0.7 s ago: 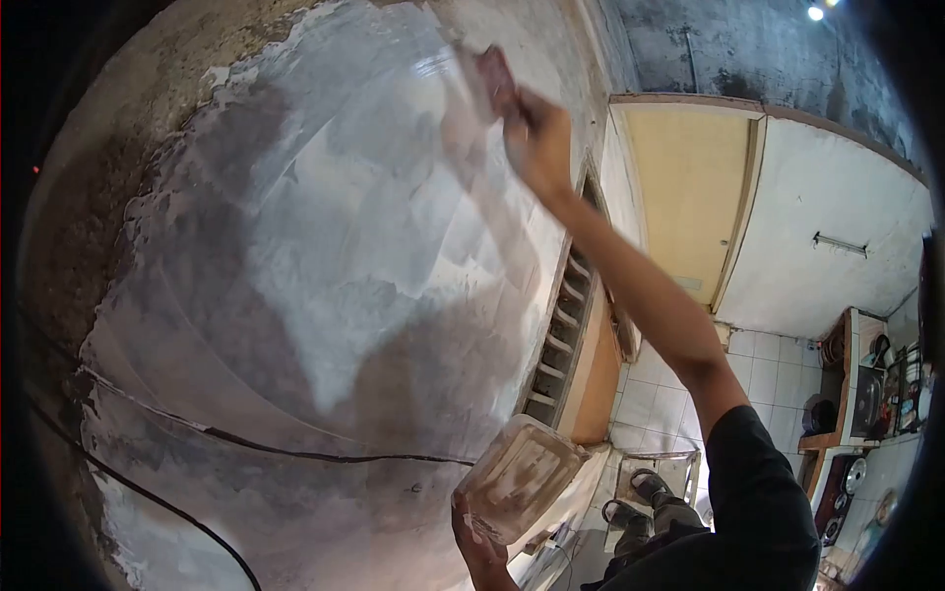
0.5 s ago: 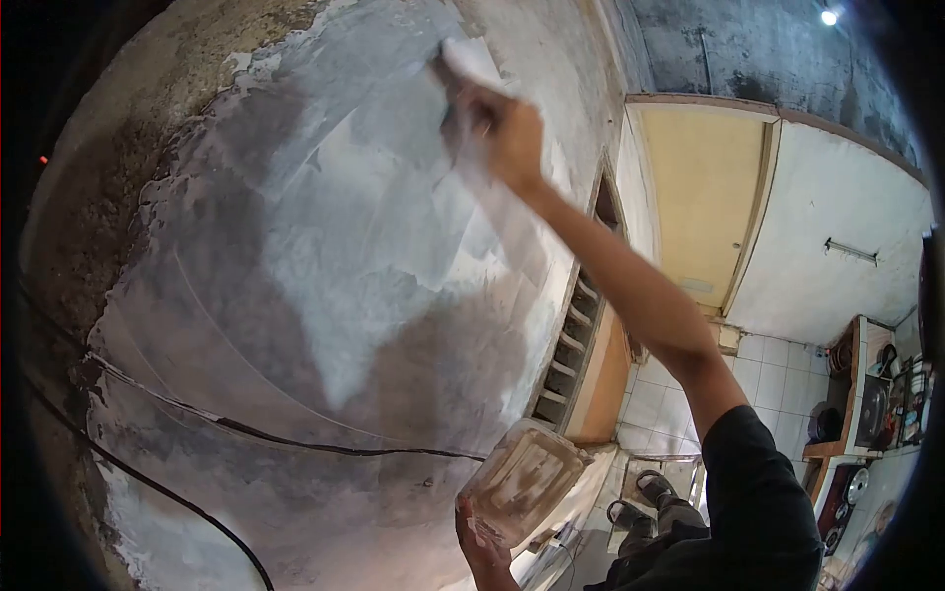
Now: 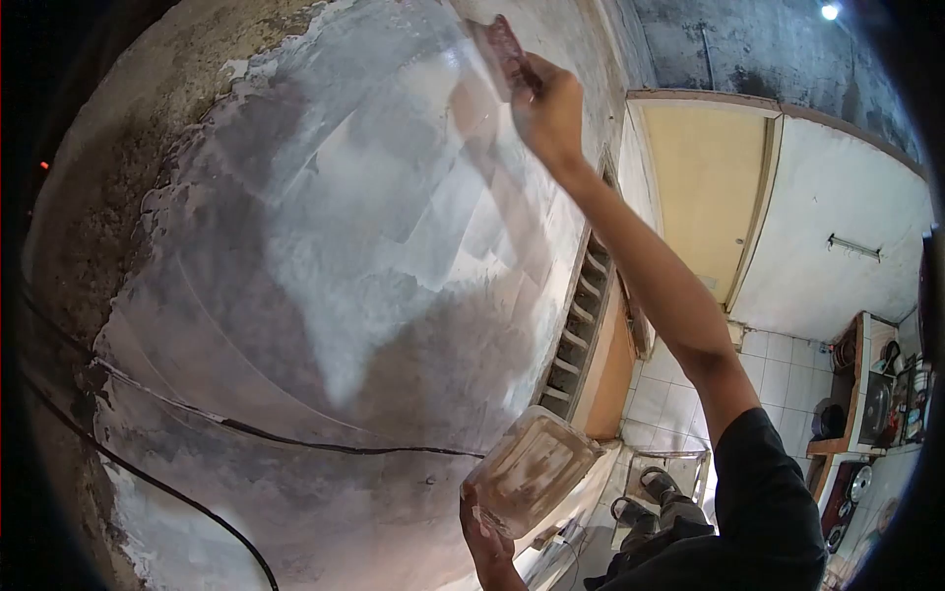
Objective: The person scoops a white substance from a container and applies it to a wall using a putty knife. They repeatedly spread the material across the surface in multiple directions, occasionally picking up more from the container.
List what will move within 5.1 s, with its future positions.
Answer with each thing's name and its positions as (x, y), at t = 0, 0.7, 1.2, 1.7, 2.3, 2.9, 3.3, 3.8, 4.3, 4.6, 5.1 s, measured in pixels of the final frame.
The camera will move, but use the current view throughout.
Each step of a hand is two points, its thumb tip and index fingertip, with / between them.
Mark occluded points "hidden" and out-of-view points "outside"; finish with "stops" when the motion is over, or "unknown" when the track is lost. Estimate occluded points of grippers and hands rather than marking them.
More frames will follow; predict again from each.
red putty knife: (499, 53) (504, 98) (479, 161) (417, 269) (269, 301) (370, 118) (491, 40) (427, 239) (389, 238) (498, 98) (474, 80)
left hand: (466, 491)/(482, 475) (466, 501)/(473, 480) (466, 494)/(478, 474) (470, 488)/(485, 468) (455, 502)/(470, 481) (448, 508)/(461, 487) (455, 503)/(467, 484) (473, 485)/(485, 464) (466, 495)/(479, 477) (459, 510)/(468, 489) (448, 500)/(465, 479)
right hand: (530, 82)/(513, 69) (535, 149)/(520, 131) (508, 200)/(487, 164) (474, 311)/(431, 267) (336, 362)/(281, 336) (390, 170)/(363, 124) (513, 73)/(503, 48) (483, 291)/(446, 240) (460, 297)/(415, 261) (535, 153)/(517, 144) (484, 117)/(476, 95)

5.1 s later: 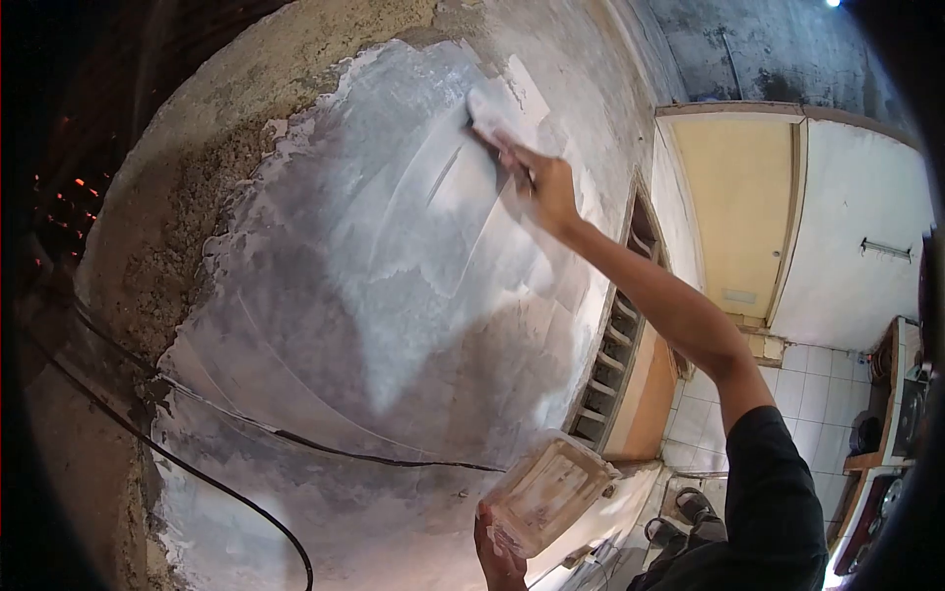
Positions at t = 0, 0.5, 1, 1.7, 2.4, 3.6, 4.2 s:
red putty knife: (496, 124) (494, 119) (488, 182) (399, 324) (511, 170) (541, 103) (562, 78)
rectangular plastic putty container: (549, 493) (555, 490) (563, 481) (568, 476) (564, 472) (586, 381) (590, 393)
left hand: (477, 511)/(495, 493) (484, 507)/(499, 489) (492, 494)/(510, 478) (498, 487)/(519, 471) (496, 489)/(511, 473) (515, 387)/(529, 374) (521, 399)/(532, 386)
right hand: (509, 159)/(500, 138) (494, 155)/(486, 143) (501, 230)/(482, 196) (463, 368)/(416, 330) (544, 218)/(529, 192) (566, 135)/(563, 131) (573, 90)/(567, 91)

